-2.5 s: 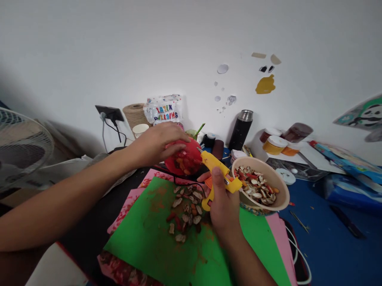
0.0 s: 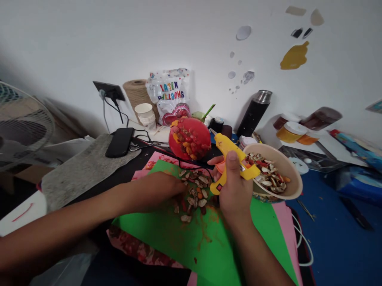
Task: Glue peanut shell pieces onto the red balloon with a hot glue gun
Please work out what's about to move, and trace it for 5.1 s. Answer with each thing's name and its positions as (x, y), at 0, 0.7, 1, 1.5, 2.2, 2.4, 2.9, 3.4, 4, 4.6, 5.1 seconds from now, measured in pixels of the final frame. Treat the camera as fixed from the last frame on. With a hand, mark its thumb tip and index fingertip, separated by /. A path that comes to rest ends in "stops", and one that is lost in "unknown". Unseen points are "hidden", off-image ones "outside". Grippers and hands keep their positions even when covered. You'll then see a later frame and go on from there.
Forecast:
yellow hot glue gun: (233, 156) (232, 155) (232, 155) (229, 156) (226, 156) (225, 157) (224, 157) (222, 157) (225, 158) (218, 161) (223, 157)
right hand: (233, 145)/(211, 168) (231, 144)/(210, 164) (228, 145)/(210, 164) (221, 147)/(210, 170) (219, 149)/(204, 170) (220, 150)/(203, 169) (216, 152)/(201, 168) (215, 152)/(200, 164) (220, 155)/(203, 166) (209, 157)/(200, 179) (219, 155)/(201, 162)

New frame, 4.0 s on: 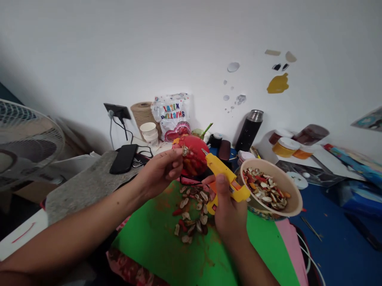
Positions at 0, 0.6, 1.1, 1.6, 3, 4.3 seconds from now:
yellow hot glue gun: (224, 174) (217, 177) (222, 173) (229, 172) (215, 177) (215, 177)
left hand: (189, 149)/(174, 165) (190, 151)/(178, 164) (191, 156)/(185, 163) (207, 206)/(206, 204) (187, 151)/(183, 160) (190, 153)/(184, 163)
right hand: (218, 172)/(203, 182) (208, 174)/(201, 195) (217, 172)/(201, 178) (229, 165)/(208, 168) (208, 179)/(200, 198) (208, 176)/(206, 202)

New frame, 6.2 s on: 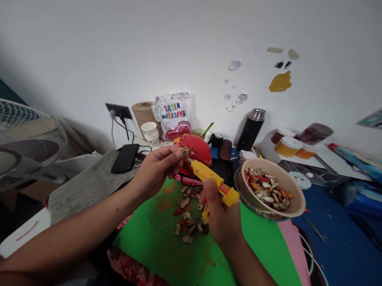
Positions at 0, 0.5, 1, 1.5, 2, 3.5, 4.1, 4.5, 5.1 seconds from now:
yellow hot glue gun: (211, 179) (210, 180) (210, 180) (211, 179) (211, 178) (208, 179) (239, 171) (237, 169) (233, 170)
small rounded peanut shell piece: (185, 152) (185, 152) (186, 152) (188, 154) (188, 156) (185, 152) (131, 109) hidden hidden
left hand: (188, 151)/(182, 160) (187, 152)/(182, 159) (189, 154)/(181, 162) (190, 156)/(183, 161) (190, 158)/(183, 163) (187, 153)/(178, 163) (139, 111)/(132, 113) (186, 140)/(187, 141) (185, 142)/(187, 143)
right hand: (204, 177)/(205, 204) (202, 178)/(204, 205) (204, 177)/(204, 206) (207, 176)/(204, 205) (206, 177)/(204, 207) (205, 177)/(202, 206) (245, 163)/(220, 187) (244, 162)/(218, 184) (234, 162)/(215, 185)

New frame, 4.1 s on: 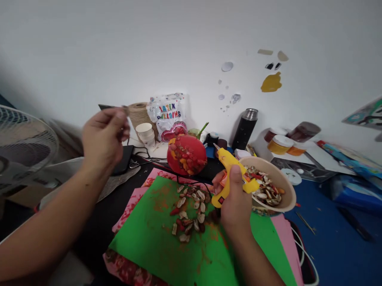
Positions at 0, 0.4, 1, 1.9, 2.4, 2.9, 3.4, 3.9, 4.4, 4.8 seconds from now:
yellow hot glue gun: (233, 169) (231, 168) (227, 169) (220, 170) (220, 170) (219, 170) (233, 166) (231, 166) (227, 168) (224, 169)
left hand: (133, 112)/(126, 114) (182, 140)/(183, 141) (181, 142)/(182, 143) (180, 142)/(184, 145) (180, 140)/(181, 143) (183, 137)/(180, 143) (188, 185)/(184, 188) (193, 193)/(197, 194) (200, 179)/(195, 182) (205, 181)/(195, 184)
right hand: (238, 161)/(215, 185) (237, 160)/(214, 182) (227, 161)/(211, 184) (218, 165)/(205, 186) (217, 164)/(202, 184) (217, 164)/(203, 184) (237, 159)/(214, 177) (230, 158)/(213, 178) (224, 161)/(208, 179) (205, 166)/(206, 173)

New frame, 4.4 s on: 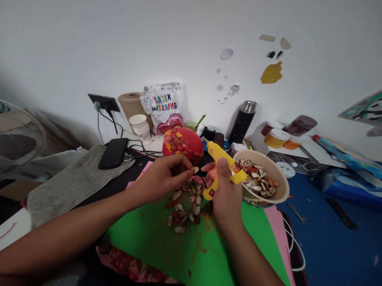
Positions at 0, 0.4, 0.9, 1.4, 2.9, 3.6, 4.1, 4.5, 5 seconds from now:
yellow hot glue gun: (223, 161) (220, 162) (216, 164) (215, 164) (222, 161) (219, 162) (207, 167) stops
elongated peanut shell piece: (195, 169) (196, 171) (197, 173) (196, 175) hidden (180, 152) stops
left hand: (195, 172)/(190, 175) (200, 174)/(190, 177) (203, 177)/(194, 178) (196, 175)/(192, 174) (204, 217)/(202, 206) (183, 155)/(178, 150) (182, 153)/(177, 146) (186, 155)/(179, 149) (186, 156)/(179, 149)
right hand: (220, 154)/(204, 172) (200, 159)/(201, 166) (198, 161)/(204, 173) (197, 162)/(201, 173) (229, 156)/(201, 161) (225, 160)/(197, 175) (204, 165)/(190, 185) (205, 166)/(190, 188) (203, 167)/(193, 189)

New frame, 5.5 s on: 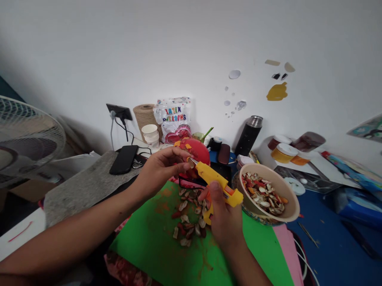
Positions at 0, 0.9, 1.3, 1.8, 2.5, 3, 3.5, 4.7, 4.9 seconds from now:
left hand: (196, 166)/(189, 160) (192, 164)/(187, 156) (192, 165)/(185, 155) (190, 164)/(184, 155) stops

